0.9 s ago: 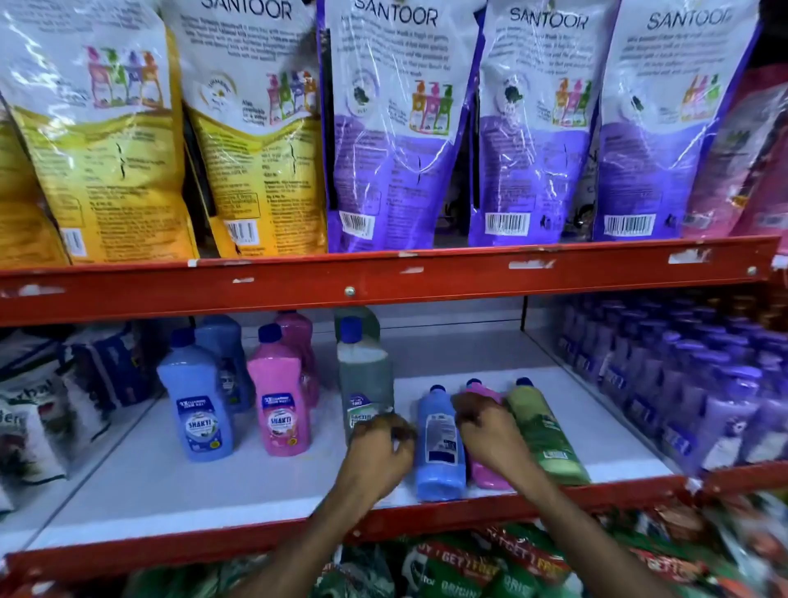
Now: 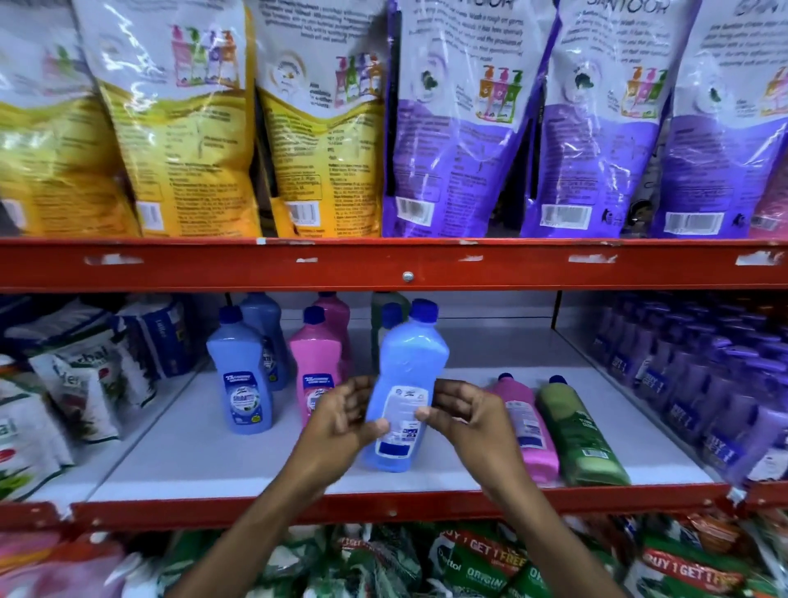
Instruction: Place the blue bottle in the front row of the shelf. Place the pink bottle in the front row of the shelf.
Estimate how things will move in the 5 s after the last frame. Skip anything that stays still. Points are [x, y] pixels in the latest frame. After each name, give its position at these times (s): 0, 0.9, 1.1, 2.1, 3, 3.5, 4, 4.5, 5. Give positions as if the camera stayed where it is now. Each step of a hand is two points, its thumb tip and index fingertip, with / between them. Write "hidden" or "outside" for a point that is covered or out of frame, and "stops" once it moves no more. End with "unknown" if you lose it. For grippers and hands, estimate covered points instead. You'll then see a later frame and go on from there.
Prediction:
blue cleaner bottle: [406, 388] [217, 410] [217, 411] [207, 421] stops
pink cleaner bottle: [523, 428] [523, 428] [523, 428] [523, 428] [523, 428] [517, 427] [374, 408] [311, 406] [308, 408]
left hand: [388, 426]/[386, 386] [186, 434]/[203, 424] [192, 443]/[190, 449] [189, 451]/[154, 404] [511, 423]/[491, 417] [523, 421]/[503, 424] [354, 430]/[354, 397] [292, 423]/[291, 399] [291, 436]/[283, 434]
right hand: [420, 416]/[422, 389] [241, 437]/[234, 410] [204, 470]/[225, 405] [247, 443]/[260, 398] [549, 445]/[543, 416] [540, 439]/[535, 450] [380, 433]/[385, 408] [324, 423]/[329, 397] [323, 443]/[323, 401]

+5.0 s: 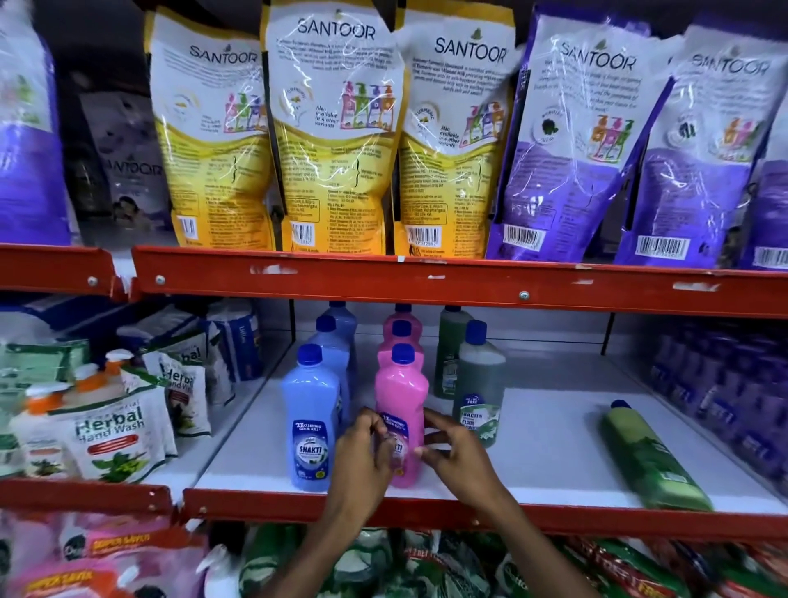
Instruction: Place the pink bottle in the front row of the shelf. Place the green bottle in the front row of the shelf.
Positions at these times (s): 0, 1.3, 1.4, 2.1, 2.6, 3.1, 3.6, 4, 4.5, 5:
green cleaner bottle: [651, 457] [651, 457] [651, 457] [644, 448] [508, 409] [490, 419] [488, 417] [491, 422] [495, 423] [496, 417]
left hand: [386, 439]/[382, 437] [534, 469]/[513, 402] [571, 471]/[547, 404] [644, 458]/[634, 455] [489, 453]/[490, 406] [462, 444]/[469, 418] [479, 444]/[461, 421] [491, 453]/[470, 438] [445, 474]/[418, 443] [435, 467]/[379, 436]
right hand: [413, 449]/[411, 410] [580, 447]/[590, 397] [612, 453]/[623, 405] [674, 465]/[668, 467] [527, 446]/[535, 408] [507, 455]/[519, 418] [516, 453]/[503, 415] [519, 450]/[507, 423] [486, 482]/[530, 424] [458, 466]/[508, 438]

